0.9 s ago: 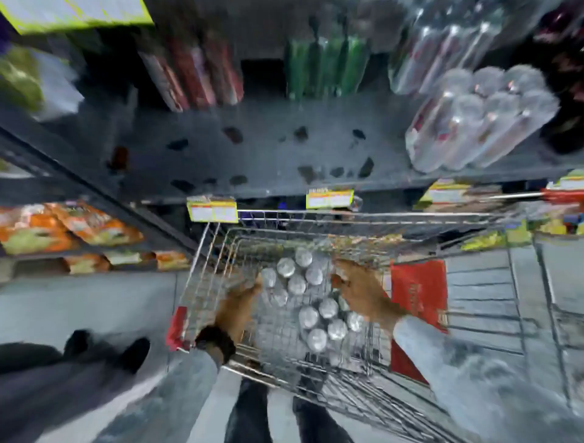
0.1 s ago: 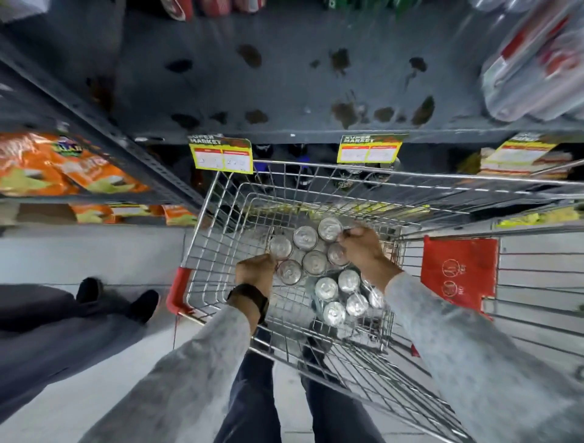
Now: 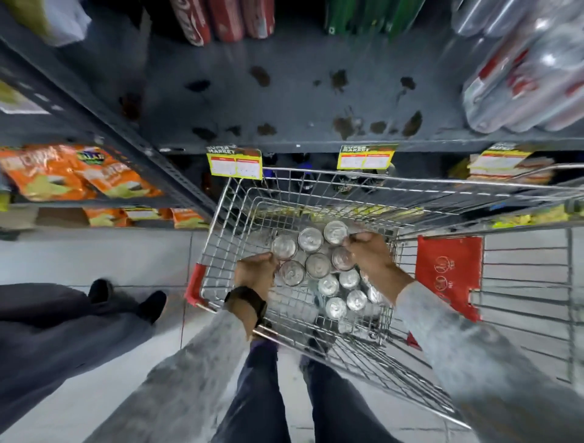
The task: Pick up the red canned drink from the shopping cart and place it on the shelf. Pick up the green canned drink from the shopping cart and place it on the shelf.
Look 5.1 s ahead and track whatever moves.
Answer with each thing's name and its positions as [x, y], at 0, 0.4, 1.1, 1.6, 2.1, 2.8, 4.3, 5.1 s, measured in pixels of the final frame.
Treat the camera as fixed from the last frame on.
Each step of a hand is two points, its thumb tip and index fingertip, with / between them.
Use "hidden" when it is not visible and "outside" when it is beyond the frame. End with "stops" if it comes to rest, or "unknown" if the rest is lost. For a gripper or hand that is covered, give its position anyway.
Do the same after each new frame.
six-pack of red cola cans: [313, 255] [297, 193] [231, 76] [221, 79] stops
six-pack of green soda cans: [348, 295] [348, 295] [348, 295] [348, 295] [353, 289] [378, 259] [388, 54] [390, 71]
left hand: [275, 258]/[278, 263] [233, 207]/[231, 193] [138, 66]/[159, 52] [262, 228]/[266, 209] [321, 265]/[337, 277] [317, 240]/[333, 264] [353, 21]/[328, 54] [339, 15]/[344, 57]
right hand: [347, 243]/[344, 246] [355, 178]/[350, 173] [276, 16]/[266, 16] [384, 165]/[373, 163] [381, 247]/[374, 268] [425, 222]/[413, 230] outside/[430, 28] [471, 34]/[457, 27]

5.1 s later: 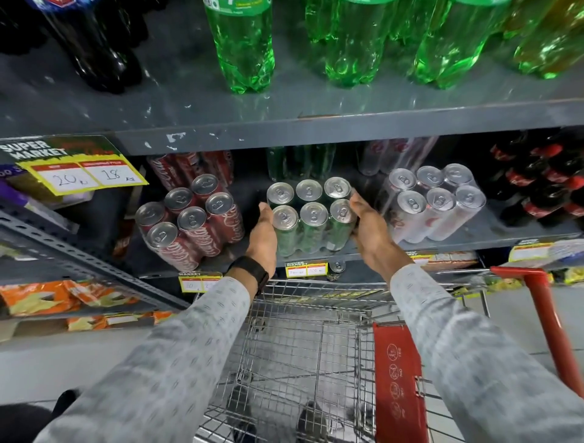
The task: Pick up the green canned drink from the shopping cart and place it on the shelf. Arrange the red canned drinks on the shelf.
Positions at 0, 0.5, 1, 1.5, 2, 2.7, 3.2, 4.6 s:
six-pack of green soda cans: [310, 215] [311, 214] [311, 216] [313, 213] [323, 212] stops
left hand: [262, 198]/[277, 208] [285, 225]/[274, 211] [284, 226]/[273, 211] [283, 225]/[274, 211] [141, 262]/[150, 251] [148, 237]/[151, 221] [142, 235]/[143, 218] [144, 232]/[140, 213]
right hand: [349, 200]/[346, 190] [350, 214]/[350, 205] [353, 216]/[351, 206] [350, 216]/[352, 206] [258, 201]/[263, 182] [216, 217]/[223, 205] [208, 229]/[223, 216] [207, 223]/[221, 206]

